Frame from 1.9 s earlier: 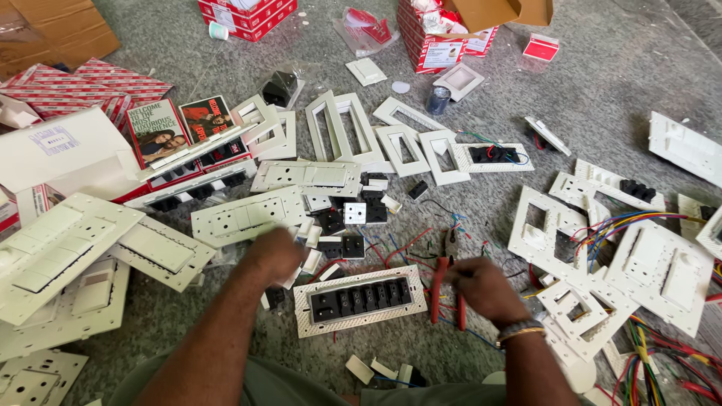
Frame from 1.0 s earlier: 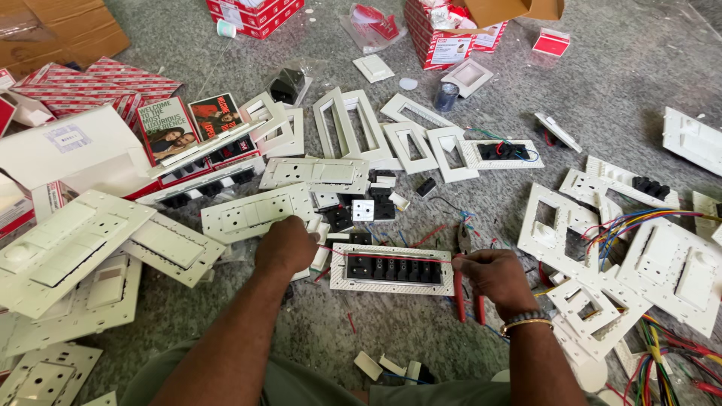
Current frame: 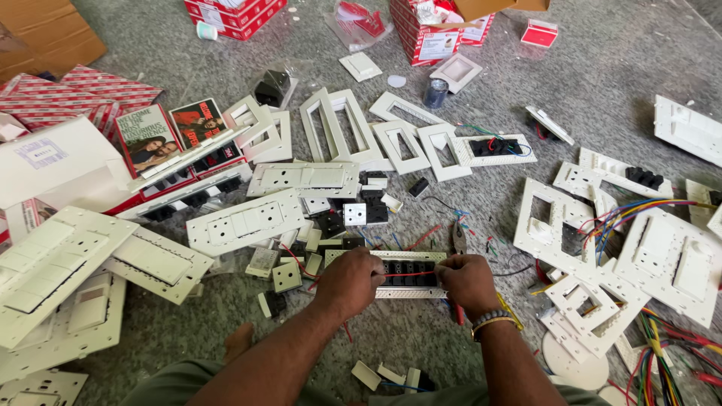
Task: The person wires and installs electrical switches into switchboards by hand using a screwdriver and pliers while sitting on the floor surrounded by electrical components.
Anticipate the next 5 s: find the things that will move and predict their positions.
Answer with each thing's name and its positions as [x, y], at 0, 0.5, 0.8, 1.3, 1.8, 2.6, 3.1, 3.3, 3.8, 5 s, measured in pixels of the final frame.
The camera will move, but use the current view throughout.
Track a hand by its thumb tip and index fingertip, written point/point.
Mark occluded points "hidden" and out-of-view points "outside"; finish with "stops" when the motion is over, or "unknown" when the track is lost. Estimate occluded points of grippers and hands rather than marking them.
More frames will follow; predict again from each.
red-handled pliers: [460, 254] [460, 254] [460, 254] [460, 254] [460, 254] [465, 260] [458, 263] [404, 268] [404, 263] [427, 265]
red wire with copper core: [395, 275] [398, 273] [398, 274] [398, 275] [396, 274] [386, 268] [368, 225] [361, 216] [377, 227] [382, 245]
left hand: [382, 281]/[376, 280] [384, 279]/[380, 277] [384, 279]/[380, 277] [383, 281]/[379, 281] [375, 273]/[370, 274] [363, 268]/[361, 269] [357, 231]/[354, 234] [355, 220]/[352, 224] [373, 233]/[371, 235] [395, 258]/[365, 256]
right hand: [438, 268]/[438, 273] [440, 269]/[437, 275] [438, 271]/[438, 277] [438, 274]/[439, 277] [439, 274]/[440, 279] [450, 279]/[461, 280] [446, 286]/[445, 285] [419, 322]/[402, 290] [406, 318]/[388, 285] [425, 313]/[407, 307]

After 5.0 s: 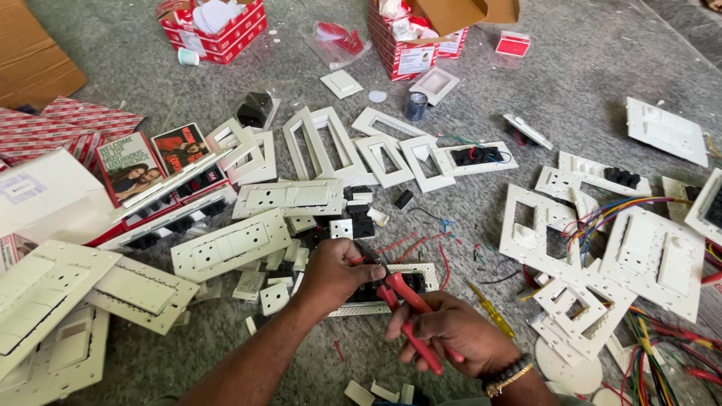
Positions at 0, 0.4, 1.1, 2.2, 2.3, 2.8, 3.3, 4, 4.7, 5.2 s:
red-handled pliers: [397, 291] [392, 286] [392, 285] [402, 290] [402, 290] [420, 276] [432, 267] [442, 265] [543, 263] [464, 311]
red wire with copper core: [370, 259] [368, 251] [366, 255] [368, 263] [368, 263] [383, 257] [385, 254] [387, 256] [345, 248] [379, 262]
left hand: [384, 272]/[355, 272] [381, 265]/[345, 271] [369, 252]/[362, 261] [390, 276]/[344, 281] [390, 276]/[339, 280] [390, 266]/[356, 279] [386, 262]/[357, 283] [384, 260]/[355, 282] [346, 260]/[321, 278] [370, 274]/[375, 284]
right hand: [415, 328]/[398, 322] [393, 336]/[377, 313] [395, 332]/[387, 307] [403, 335]/[386, 314] [406, 332]/[390, 310] [423, 314]/[411, 285] [434, 306]/[426, 280] [444, 303]/[436, 272] [505, 291]/[501, 270] [458, 288]/[461, 281]

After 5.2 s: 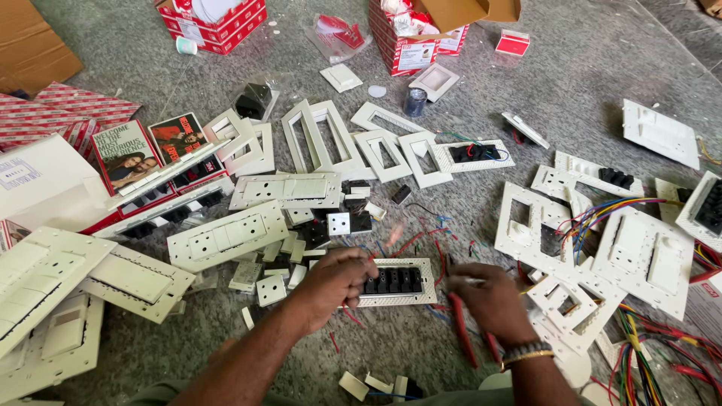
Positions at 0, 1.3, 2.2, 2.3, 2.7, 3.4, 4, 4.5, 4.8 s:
red wire with copper core: [376, 255] [398, 277] [404, 267] [400, 273] stops
left hand: [367, 267]/[371, 276] [390, 294]/[374, 291] [386, 276]/[387, 278] [383, 281]/[383, 284] [383, 282]/[372, 277] [382, 285]/[370, 280] [376, 281]/[368, 277] [372, 279]/[367, 274] [374, 282]/[374, 280]
right hand: [453, 282]/[456, 275] [428, 262]/[424, 265] [434, 258]/[433, 264] [430, 261]/[428, 266] [428, 261]/[428, 269] [441, 259]/[439, 262] stops

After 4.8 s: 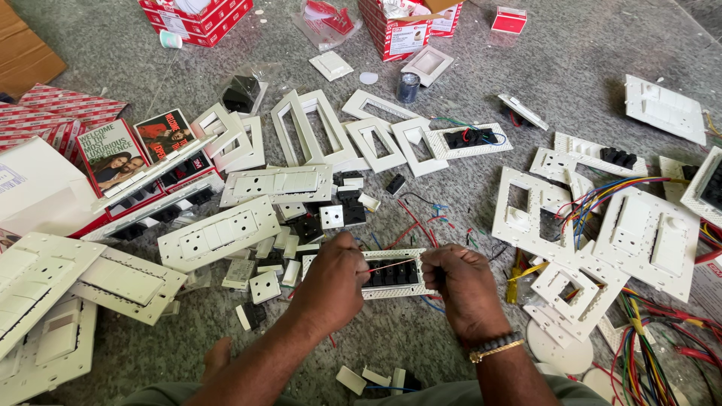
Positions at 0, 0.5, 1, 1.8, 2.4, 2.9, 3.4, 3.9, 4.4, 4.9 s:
red wire with copper core: [387, 266] [389, 259] [382, 258] [385, 259] [384, 261] [381, 263] [382, 255] stops
left hand: [365, 280]/[365, 279] [366, 272]/[362, 273] [362, 270]/[349, 263] [358, 265]/[356, 265] [353, 271]/[355, 265] [360, 275]/[343, 265] [334, 271]/[347, 251] [340, 263]/[344, 258] [352, 269]/[348, 259] [342, 265]/[343, 254]
right hand: [434, 257]/[429, 259] [433, 253]/[426, 258] [432, 257]/[424, 260] [435, 255]/[424, 268] [435, 257]/[421, 271] [430, 259]/[415, 262] [438, 243]/[428, 257] [439, 240]/[427, 257] [434, 244]/[429, 254] [436, 246]/[445, 258]

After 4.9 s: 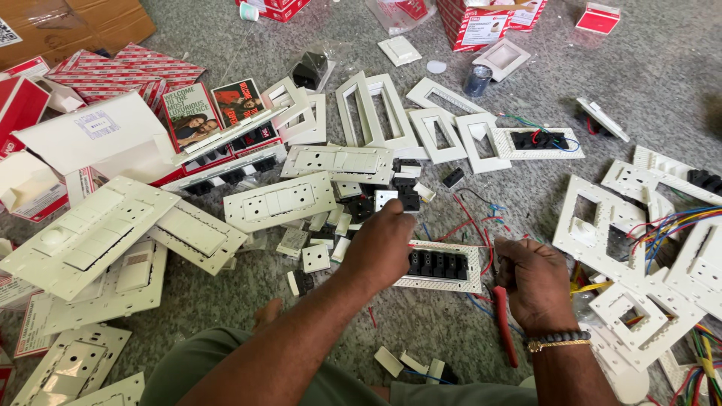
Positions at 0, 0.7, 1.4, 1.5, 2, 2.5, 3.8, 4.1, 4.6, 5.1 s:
red wire with copper core: [443, 245] [451, 249] [432, 268] [432, 268] [434, 263] [433, 264] stops
left hand: [403, 248]/[405, 238] [403, 247]/[412, 240] [397, 264]/[395, 263] [396, 263]/[395, 263] [393, 264]/[395, 262] [394, 264]/[395, 264] [394, 262]/[395, 262] [393, 262]/[395, 262] [393, 263]/[394, 262] [399, 267]/[398, 271]
right hand: [501, 243]/[509, 257] [514, 244]/[524, 257] [478, 264]/[476, 273] [479, 263]/[477, 273] [487, 271]/[483, 270] [482, 268]/[480, 271] [477, 270]/[475, 272] stops

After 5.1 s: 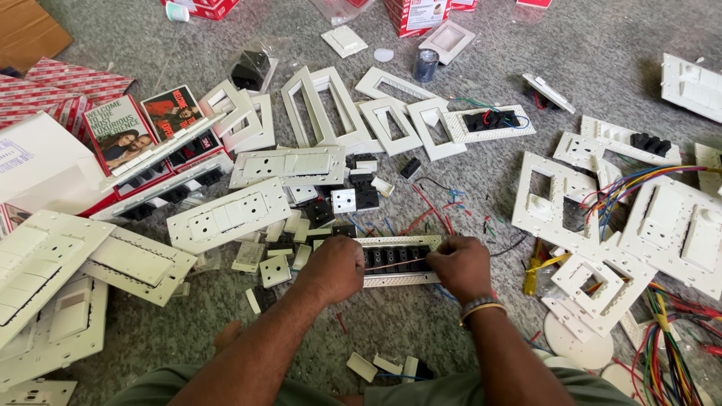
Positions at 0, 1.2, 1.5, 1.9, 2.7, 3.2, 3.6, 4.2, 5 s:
red wire with copper core: [390, 265] [390, 243] [388, 242] [392, 246] [391, 255] [390, 255] [390, 256] stops
left hand: [356, 268]/[356, 272] [353, 254]/[351, 255] [357, 255]/[353, 255] [359, 256]/[357, 257] [357, 268]/[359, 269] [359, 263]/[359, 266] [362, 265]/[358, 267] [353, 268]/[351, 269] [356, 268]/[353, 272]
right hand: [431, 257]/[435, 260] [452, 228]/[438, 230] [452, 229]/[439, 228] [447, 231]/[445, 236] [441, 233]/[437, 242] [442, 234]/[442, 248] [434, 243]/[441, 261] [439, 249]/[434, 261] [433, 254]/[431, 258]

